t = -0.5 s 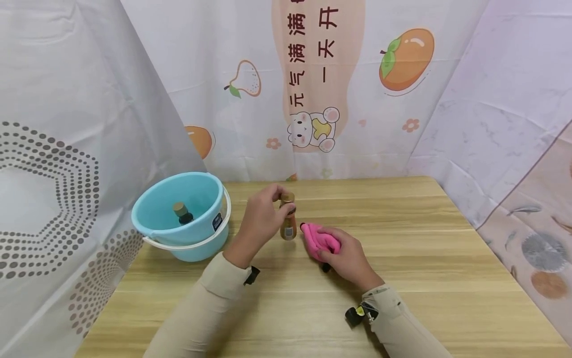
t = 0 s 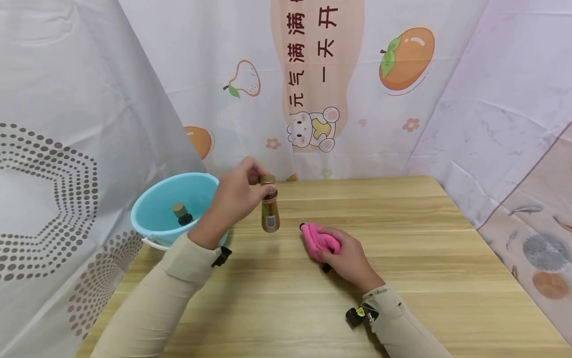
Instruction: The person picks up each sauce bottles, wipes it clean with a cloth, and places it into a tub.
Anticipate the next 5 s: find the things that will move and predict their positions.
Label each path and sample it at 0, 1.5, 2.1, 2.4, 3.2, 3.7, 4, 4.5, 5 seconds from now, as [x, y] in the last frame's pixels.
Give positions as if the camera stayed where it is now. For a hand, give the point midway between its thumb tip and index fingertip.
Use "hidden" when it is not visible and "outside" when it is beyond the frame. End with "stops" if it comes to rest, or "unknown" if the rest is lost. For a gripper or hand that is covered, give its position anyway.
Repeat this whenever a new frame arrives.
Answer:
amber sauce bottle with gold cap: [270, 207] [201, 168] [200, 176] [199, 185] [199, 196] [202, 199] stops
left hand: [267, 183] [186, 134] [188, 150] [185, 157] [187, 179] [191, 185] stops

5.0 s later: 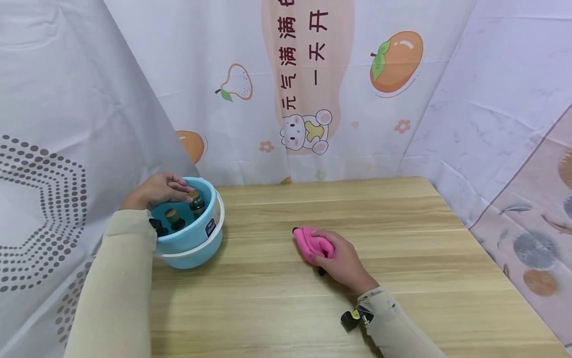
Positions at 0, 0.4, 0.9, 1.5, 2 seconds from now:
pink cloth: [312, 245] [312, 244] [317, 238] [351, 231] [358, 232]
left hand: [185, 192] [186, 190] [189, 176] [230, 199] [256, 236]
right hand: [309, 247] [308, 246] [314, 243] [348, 235] [357, 237]

